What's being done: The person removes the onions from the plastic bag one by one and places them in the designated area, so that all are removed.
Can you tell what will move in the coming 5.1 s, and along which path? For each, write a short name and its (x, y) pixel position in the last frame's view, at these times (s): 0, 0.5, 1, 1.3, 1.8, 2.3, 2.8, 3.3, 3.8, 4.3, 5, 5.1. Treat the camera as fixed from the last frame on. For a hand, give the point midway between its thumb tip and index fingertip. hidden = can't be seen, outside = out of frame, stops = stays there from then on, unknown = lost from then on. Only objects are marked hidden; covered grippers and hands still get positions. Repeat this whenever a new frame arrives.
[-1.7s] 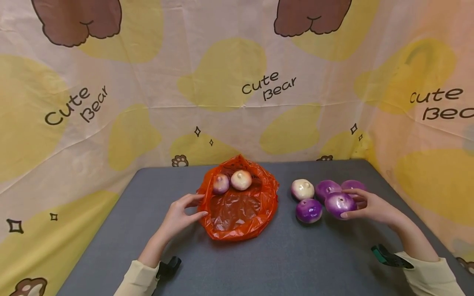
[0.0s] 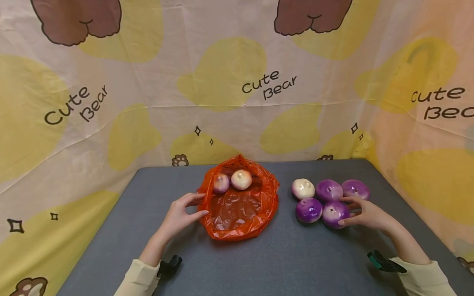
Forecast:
right hand: (338, 210) (341, 206) (324, 192) (306, 184) (278, 177) (254, 172) (238, 172) (236, 174) (239, 175) (240, 177) (238, 183) (238, 184)

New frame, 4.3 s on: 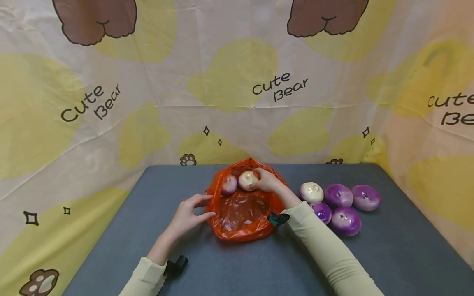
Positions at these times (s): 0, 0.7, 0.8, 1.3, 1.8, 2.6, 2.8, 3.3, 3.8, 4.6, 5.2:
white onion with purple tinge: (249, 181) (246, 184) (246, 185) (245, 189) (243, 192) (243, 193) (243, 191) (246, 189) (253, 189) (282, 189) (309, 189)
right hand: (248, 178) (246, 184) (246, 185) (244, 189) (242, 193) (241, 192) (240, 191) (242, 188) (249, 188) (280, 188) (307, 188)

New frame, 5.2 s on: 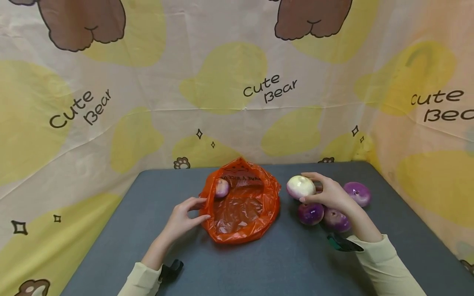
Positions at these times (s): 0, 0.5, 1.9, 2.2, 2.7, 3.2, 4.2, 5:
white onion with purple tinge: (301, 187) (318, 188) (364, 201) (366, 207) (366, 217) stops
right hand: (299, 187) (316, 187) (364, 201) (366, 209) (366, 217) stops

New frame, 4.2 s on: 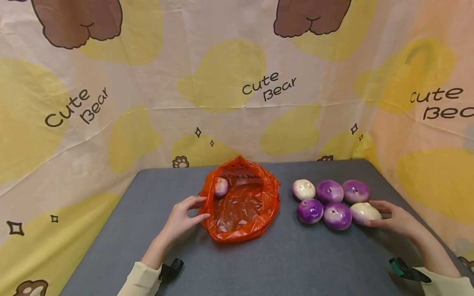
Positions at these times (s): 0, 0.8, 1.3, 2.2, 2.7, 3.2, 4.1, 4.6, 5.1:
right hand: (367, 213) (367, 214) (362, 198) (294, 181) (264, 178) (243, 179) (226, 182) (222, 184) (218, 186)

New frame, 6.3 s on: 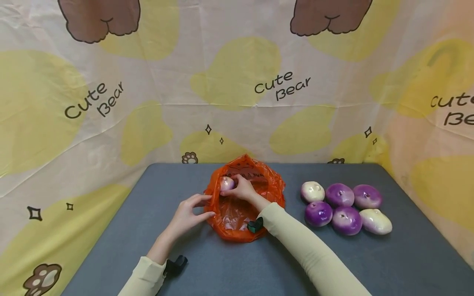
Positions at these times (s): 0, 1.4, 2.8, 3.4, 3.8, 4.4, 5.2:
purple and white onion: (227, 185) (238, 191) (277, 197) (302, 198) (316, 196) (344, 193) (383, 198)
right hand: (223, 185) (237, 190) (276, 197) (301, 198) (316, 195) (345, 191) (384, 199)

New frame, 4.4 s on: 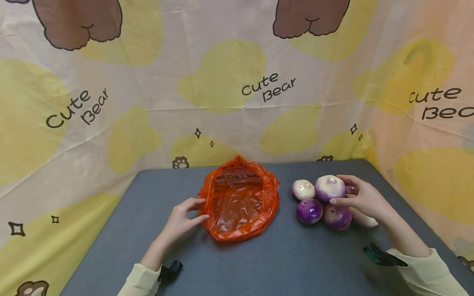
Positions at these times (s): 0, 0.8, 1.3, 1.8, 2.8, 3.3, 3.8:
purple and white onion: (330, 189) (368, 192) (385, 200) (387, 205) (391, 215) (392, 215) hidden
right hand: (332, 188) (370, 193) (389, 199) unknown

